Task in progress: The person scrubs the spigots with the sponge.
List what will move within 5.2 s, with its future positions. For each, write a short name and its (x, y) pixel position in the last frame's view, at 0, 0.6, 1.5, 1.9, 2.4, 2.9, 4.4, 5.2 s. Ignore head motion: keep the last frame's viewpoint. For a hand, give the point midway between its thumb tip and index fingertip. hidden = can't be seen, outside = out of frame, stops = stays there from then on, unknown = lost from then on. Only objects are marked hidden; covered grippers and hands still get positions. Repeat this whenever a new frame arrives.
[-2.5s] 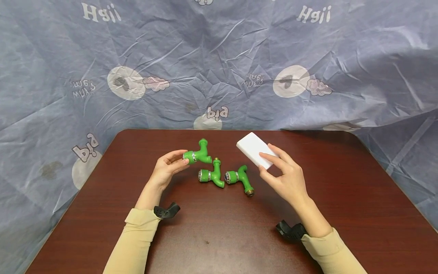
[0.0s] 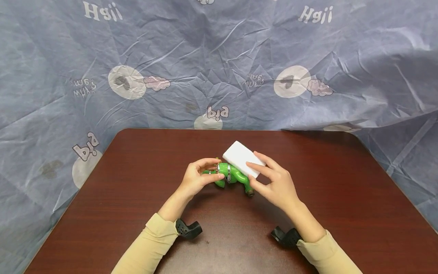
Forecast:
green spigot: (232, 172) (231, 165) (225, 161) (223, 158) (226, 162) (227, 159) (225, 162) (218, 168)
white sponge: (243, 159) (250, 156) (247, 157) (247, 157) (245, 157) (255, 151) (246, 156) (240, 162)
left hand: (226, 170) (224, 167) (218, 161) (216, 159) (219, 163) stops
right hand: (255, 171) (260, 167) (260, 168) (260, 169) (257, 169) (266, 163) (260, 167) (253, 173)

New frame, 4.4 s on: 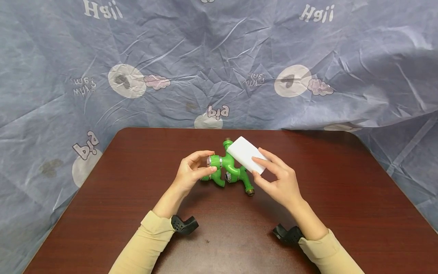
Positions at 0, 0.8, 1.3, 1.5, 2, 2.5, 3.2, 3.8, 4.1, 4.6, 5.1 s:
green spigot: (225, 161) (219, 168) (219, 168) (220, 168) (224, 171) (223, 171) (220, 168) stops
white sponge: (246, 155) (240, 162) (240, 163) (245, 158) (248, 156) (249, 156) (243, 160) (239, 162) (236, 165) (238, 162) (239, 160)
left hand: (219, 162) (219, 163) (222, 165) (224, 167) (227, 171) (226, 170) (222, 164) stops
right hand: (261, 166) (253, 173) (251, 174) (254, 171) (258, 168) (261, 165) (255, 172) (253, 174) stops

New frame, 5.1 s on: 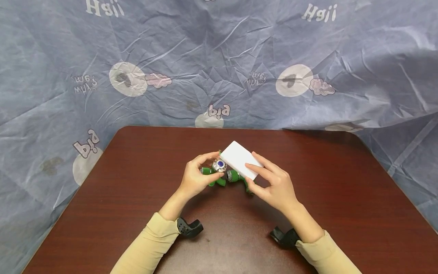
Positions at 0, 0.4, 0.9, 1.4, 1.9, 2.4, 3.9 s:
white sponge: (241, 160) (243, 158) (241, 164) (240, 164) (242, 164) (239, 165) (256, 149)
right hand: (251, 173) (255, 170) (257, 174) (254, 175) (256, 175) (255, 176) (266, 163)

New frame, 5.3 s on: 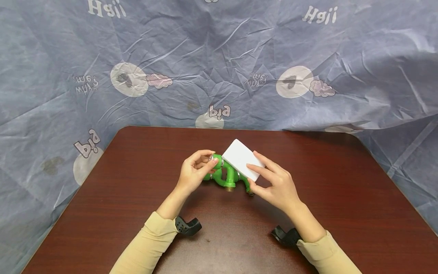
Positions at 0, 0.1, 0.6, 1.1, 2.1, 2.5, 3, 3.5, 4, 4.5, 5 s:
green spigot: (226, 167) (225, 167) (219, 158) (224, 166) (228, 172) (234, 172) (223, 158) (206, 150) (189, 149) (185, 157) (185, 163)
white sponge: (243, 160) (242, 161) (239, 170) (241, 162) (239, 163) (244, 158) (254, 151) stops
left hand: (221, 158) (220, 157) (218, 156) (223, 162) (228, 169) (228, 169) (214, 155) (197, 145) (180, 141) (177, 149) (179, 156)
right hand: (255, 173) (255, 175) (253, 180) (253, 175) (254, 174) (257, 170) (265, 164) stops

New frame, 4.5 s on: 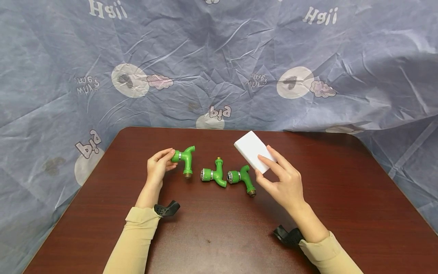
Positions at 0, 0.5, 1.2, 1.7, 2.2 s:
white sponge: (254, 151) (254, 152) (257, 155) (267, 158) (274, 164)
right hand: (265, 164) (265, 164) (267, 165) (274, 169) (279, 171)

